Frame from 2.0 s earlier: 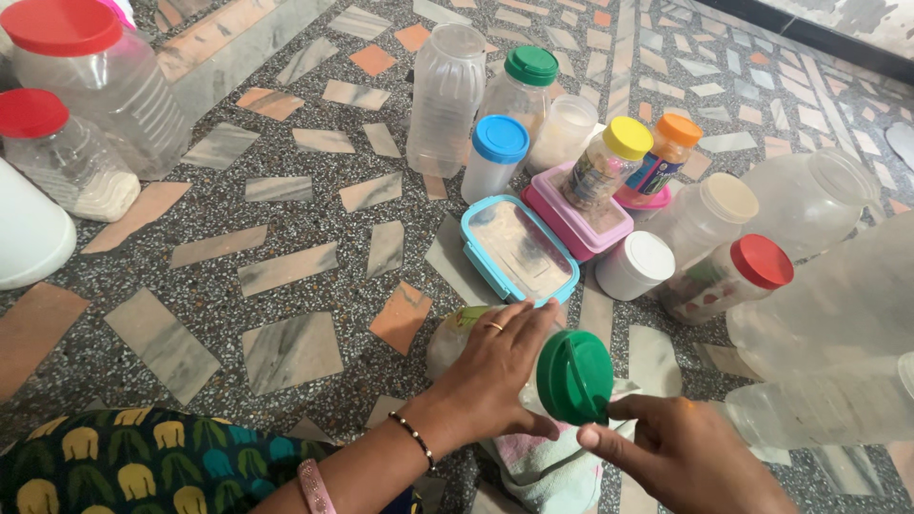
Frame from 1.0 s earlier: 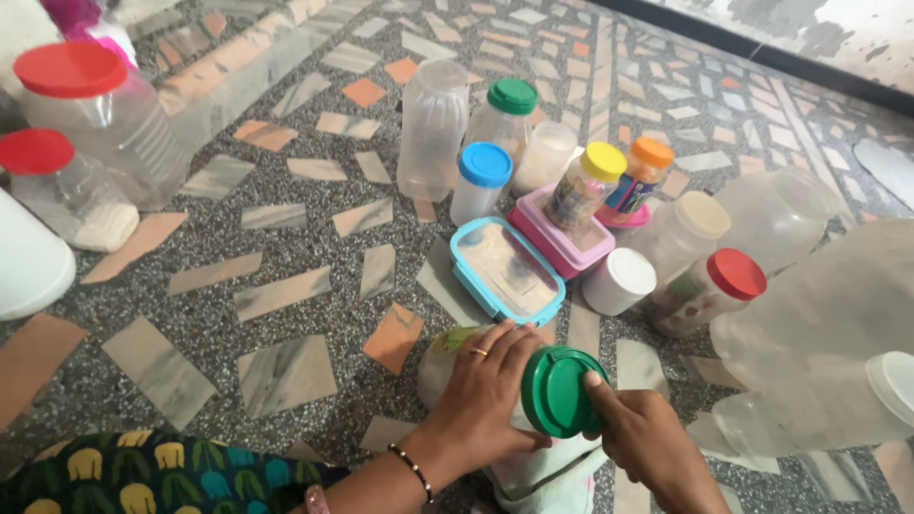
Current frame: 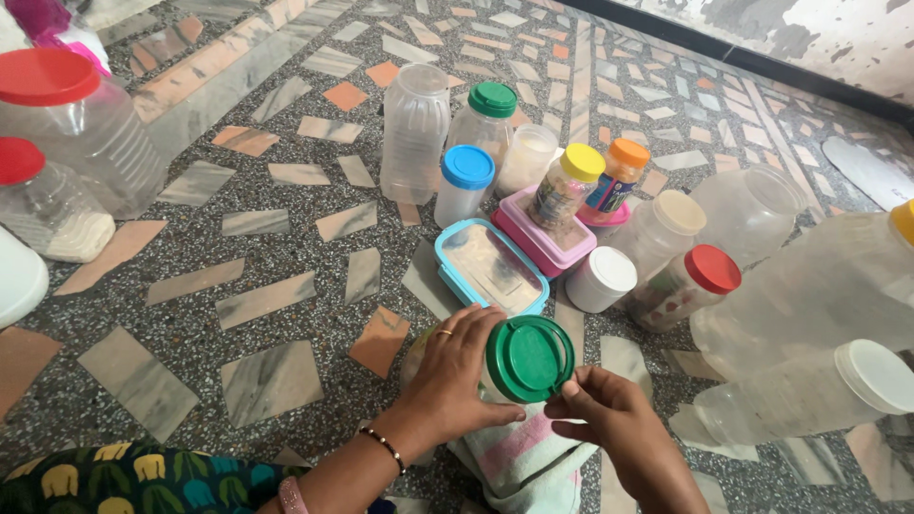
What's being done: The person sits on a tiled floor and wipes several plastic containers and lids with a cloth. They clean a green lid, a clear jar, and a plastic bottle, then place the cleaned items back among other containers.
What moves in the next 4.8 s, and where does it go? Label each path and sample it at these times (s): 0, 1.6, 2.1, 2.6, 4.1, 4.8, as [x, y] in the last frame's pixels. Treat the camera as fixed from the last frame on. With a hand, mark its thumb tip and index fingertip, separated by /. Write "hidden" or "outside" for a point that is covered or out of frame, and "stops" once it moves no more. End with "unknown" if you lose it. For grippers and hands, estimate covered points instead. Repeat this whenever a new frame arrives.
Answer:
clear jar with green handled lid: [493, 364] [205, 119] [184, 117] stops
clear ribbed lidless plastic bottle: [416, 134] [416, 134] [416, 134] [397, 137] [474, 349] [469, 340]
pale green cloth with pink stripe: [526, 460] hidden hidden hidden [501, 416] [491, 403]
left hand: [518, 417]/[500, 312] [225, 108]/[145, 36] [311, 85]/[287, 44] [397, 116]/[399, 105] [472, 326]/[459, 345] [464, 321]/[457, 338]

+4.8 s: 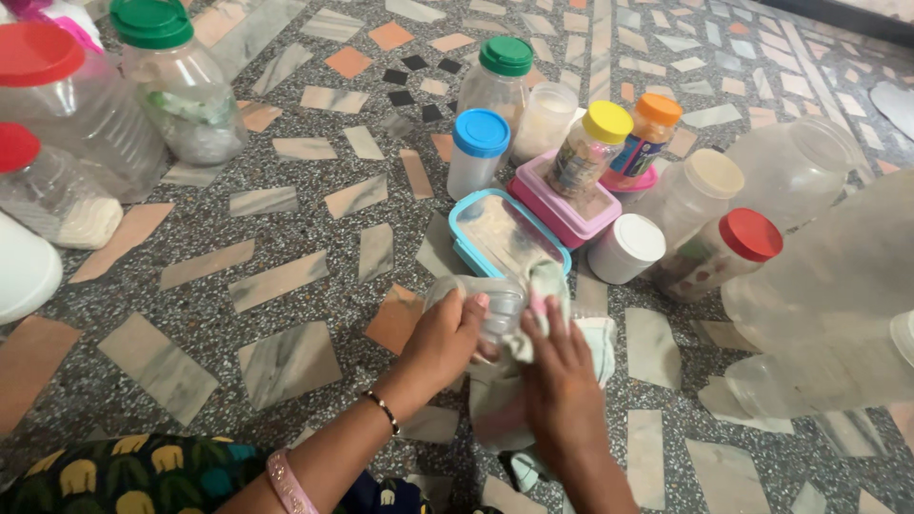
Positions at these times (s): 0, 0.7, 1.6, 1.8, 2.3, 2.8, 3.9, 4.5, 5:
clear ribbed lidless plastic bottle: [488, 317] [516, 327] [530, 329] [515, 335] [512, 357] [551, 338] [506, 359] [518, 349] [502, 351]
pale green cloth with pink stripe: [514, 383] [543, 423] [551, 421] [531, 421] [524, 442] [484, 424] [514, 454] [482, 454] [503, 449]
left hand: [483, 298]/[477, 315] [473, 282]/[474, 298] [480, 292]/[480, 305] [488, 299]/[506, 316] [463, 309]/[495, 321] [465, 306]/[492, 305] [476, 299]/[490, 324] [474, 298]/[471, 328] [485, 302]/[477, 336]
right hand: [535, 371]/[530, 314] [589, 362]/[600, 332] [611, 372]/[623, 333] [572, 365]/[575, 319] [571, 378]/[567, 320] [521, 410]/[501, 341] [564, 393]/[551, 334] [525, 432]/[513, 353] [557, 395]/[525, 338]

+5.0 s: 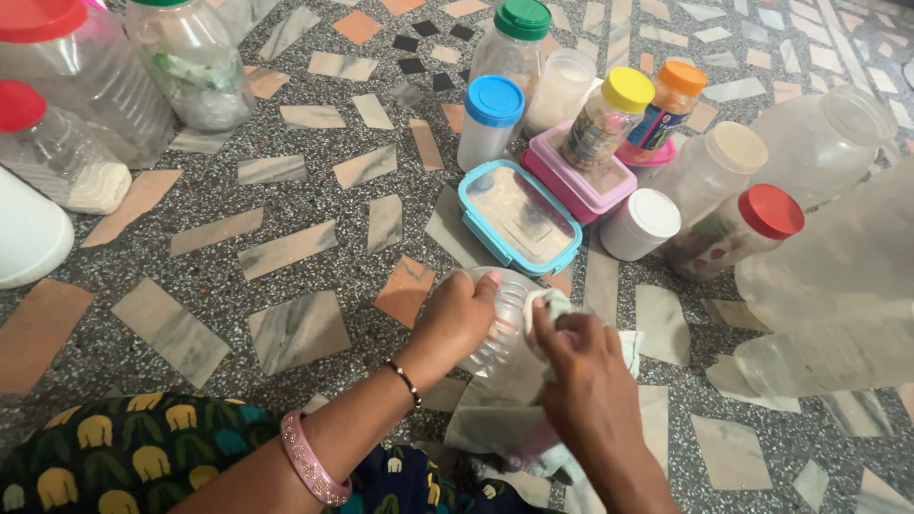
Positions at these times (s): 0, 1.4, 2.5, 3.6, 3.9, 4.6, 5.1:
clear ribbed lidless plastic bottle: [511, 323] [517, 343] [531, 330] [557, 314] [542, 310] [519, 314] [538, 291]
pale green cloth with pink stripe: [511, 417] [507, 425] [510, 421] [493, 420] [530, 420] [546, 412] [553, 411]
left hand: [495, 273]/[487, 308] [503, 280]/[512, 318] [493, 257]/[543, 294] [509, 293]/[517, 318] [530, 333]/[515, 304] [470, 268]/[478, 277] [444, 233]/[458, 242]
right hand: [566, 366]/[536, 309] [554, 378]/[531, 314] [571, 375]/[548, 314] [542, 390]/[530, 331] [585, 353]/[581, 303] [616, 333]/[611, 312] [647, 302]/[609, 293]

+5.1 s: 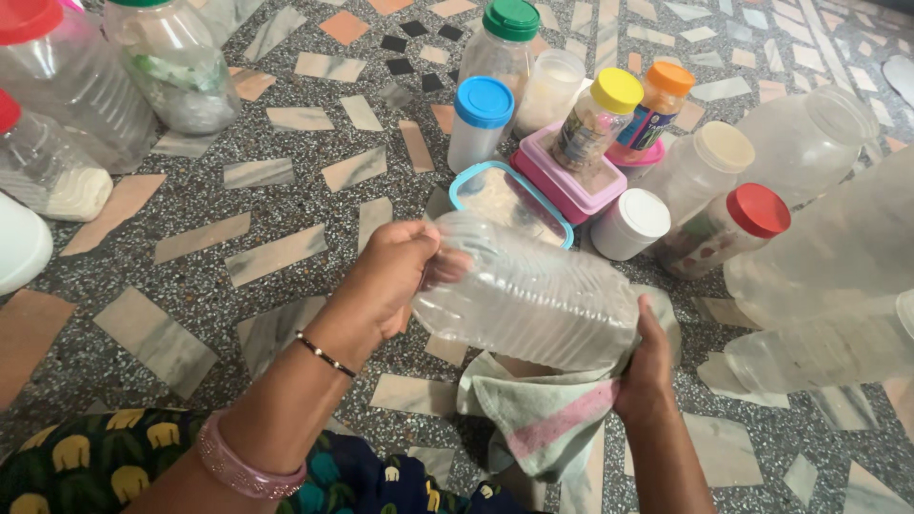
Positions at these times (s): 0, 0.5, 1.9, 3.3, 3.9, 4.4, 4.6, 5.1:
clear ribbed lidless plastic bottle: [528, 293] [531, 307] [506, 295] [518, 311] [517, 298] [518, 321] [508, 319] [508, 321]
pale green cloth with pink stripe: [546, 411] [557, 396] [536, 431] [505, 429] [510, 429] [505, 422] stops
left hand: [433, 236]/[448, 245] [447, 273]/[462, 276] [475, 271]/[469, 260] [508, 306]/[519, 318] [511, 337]/[494, 308] [497, 275]/[506, 292] [490, 279]/[505, 289] [506, 282]/[518, 304]
right hand: [636, 301]/[599, 292] [633, 299]/[634, 305] [585, 347]/[578, 328] [553, 336]/[547, 319] [573, 322]/[573, 309] [546, 339]/[539, 309] [540, 339]/[547, 305] [559, 331]/[552, 293]

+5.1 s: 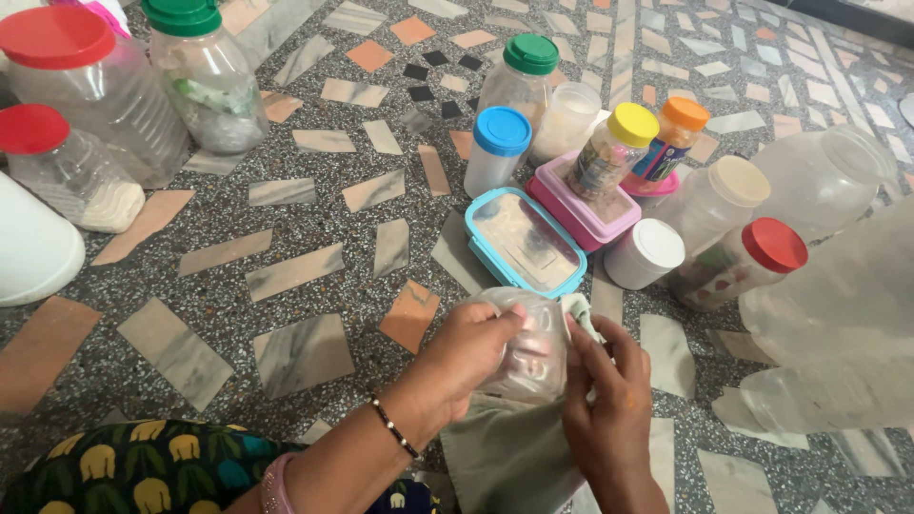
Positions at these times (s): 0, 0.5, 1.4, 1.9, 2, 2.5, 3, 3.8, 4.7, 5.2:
clear ribbed lidless plastic bottle: [523, 346] [524, 347] [524, 340] [529, 326] [530, 332] [528, 350] [518, 345] [526, 346] [522, 353] [520, 319]
pale green cloth with pink stripe: [511, 450] [503, 450] [487, 457] [517, 439] [513, 447] [497, 445] [520, 427] [509, 441] [512, 446] [511, 423]
left hand: [522, 307]/[533, 329] [521, 317]/[534, 327] [474, 289]/[504, 293] [543, 372]/[545, 366] [541, 344]/[527, 363] [507, 311]/[520, 319] [508, 320]/[531, 327] [490, 296]/[509, 319] [484, 294]/[533, 316] [500, 275]/[503, 309]
right hand: [573, 359]/[568, 320] [569, 358]/[565, 330] [500, 394]/[537, 307] [573, 350]/[590, 291] [574, 344]/[596, 290] [537, 363]/[545, 314] [603, 347]/[601, 320] [601, 340]/[609, 319] [606, 348]/[610, 333] [612, 339]/[619, 334]

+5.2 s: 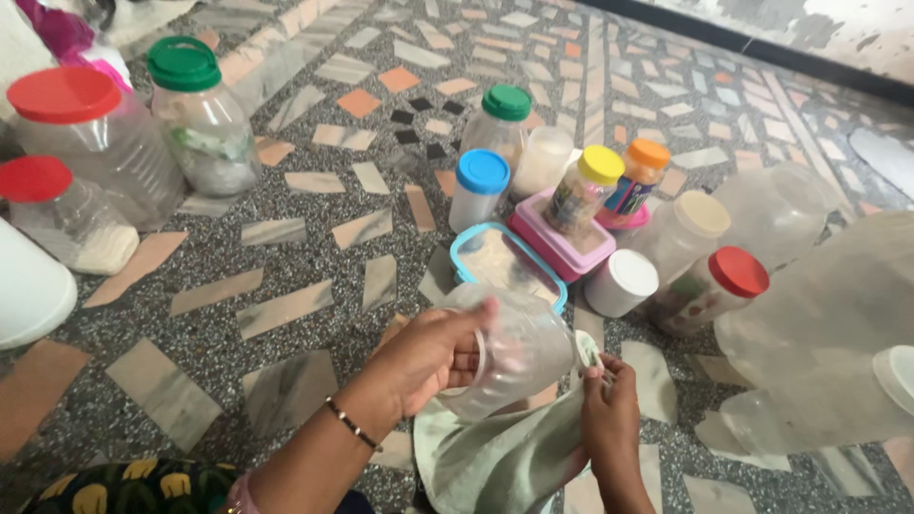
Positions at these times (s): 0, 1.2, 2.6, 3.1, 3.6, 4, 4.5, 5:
clear ribbed lidless plastic bottle: [503, 348] [478, 341] [484, 378] [491, 375] [487, 375] [495, 362] [493, 303] [506, 318]
pale green cloth with pink stripe: [500, 454] [492, 449] [485, 465] [481, 471] [479, 471] [503, 465] [540, 428] [634, 404]
left hand: [482, 306]/[486, 338] [498, 381]/[501, 345] [485, 352]/[488, 359] [493, 368]/[505, 363] [500, 366]/[512, 362] [464, 415]/[468, 323] [469, 327]/[461, 295] [428, 293]/[451, 293]
right hand: [594, 365]/[600, 360] [536, 387]/[534, 362] [535, 396]/[522, 358] [541, 394]/[525, 370] [548, 394]/[536, 367] [550, 380]/[572, 354] [477, 492]/[462, 433] [687, 361]/[694, 345]

